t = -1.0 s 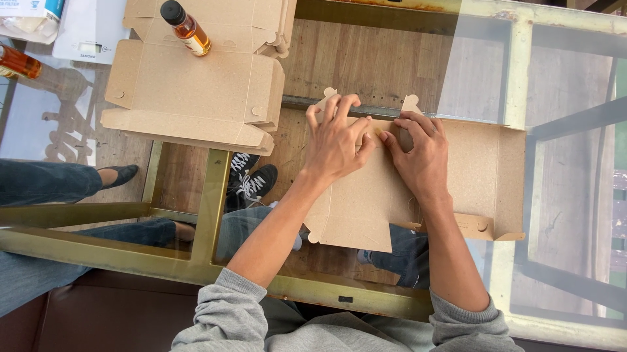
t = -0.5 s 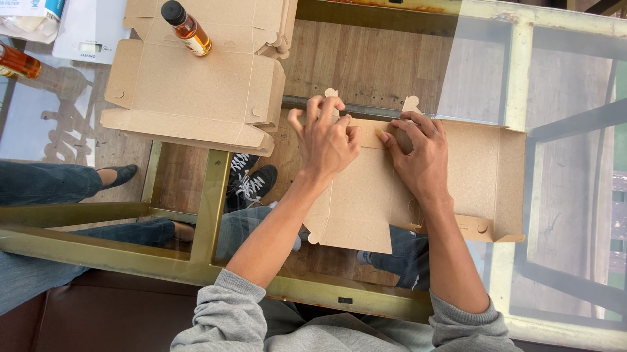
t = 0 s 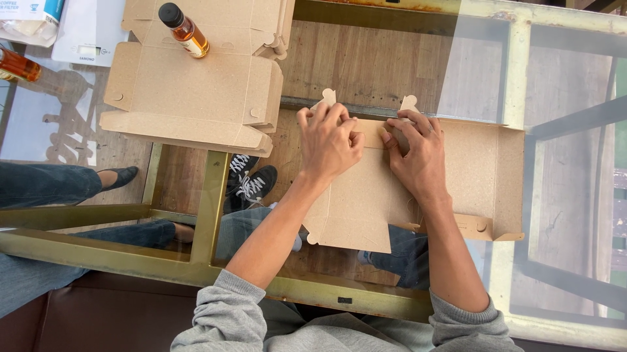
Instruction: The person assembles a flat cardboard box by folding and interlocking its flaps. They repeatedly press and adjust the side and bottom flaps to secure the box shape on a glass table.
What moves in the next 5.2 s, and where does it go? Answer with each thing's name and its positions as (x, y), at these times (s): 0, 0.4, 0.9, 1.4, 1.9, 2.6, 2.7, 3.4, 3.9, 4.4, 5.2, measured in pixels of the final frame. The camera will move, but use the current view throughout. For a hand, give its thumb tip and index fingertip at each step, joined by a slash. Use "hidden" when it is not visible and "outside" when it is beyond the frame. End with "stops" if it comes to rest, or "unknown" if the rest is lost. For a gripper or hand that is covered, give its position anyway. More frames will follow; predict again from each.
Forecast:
left hand: (349, 132)/(354, 125) (351, 128)/(347, 127) (358, 123)/(347, 124) (359, 132)/(362, 130) (347, 125)/(349, 126) (342, 125)/(343, 124) (345, 127)/(346, 121) (366, 142)/(388, 126) (367, 142)/(387, 126) (366, 132)/(367, 126) (355, 134)/(363, 122)
right hand: (383, 131)/(387, 123) (389, 138)/(372, 122) (399, 137)/(385, 129) (401, 135)/(390, 129) stops

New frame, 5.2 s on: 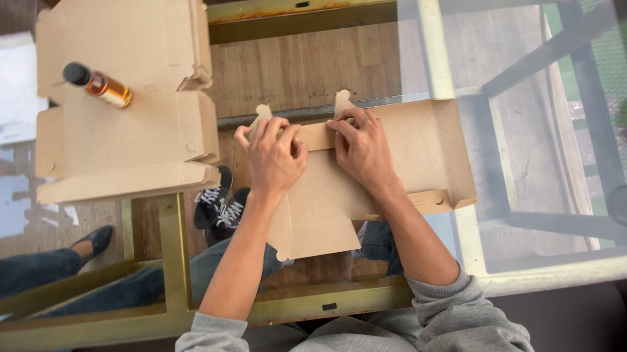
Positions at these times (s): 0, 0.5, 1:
partly folded brown cardboard box: (353, 172) (358, 171) (386, 156)
left hand: (294, 142)/(299, 129) (312, 140)/(318, 125) (351, 121)/(358, 106)
right hand: (339, 132)/(328, 127) (328, 137)/(328, 126) (365, 120)/(366, 109)

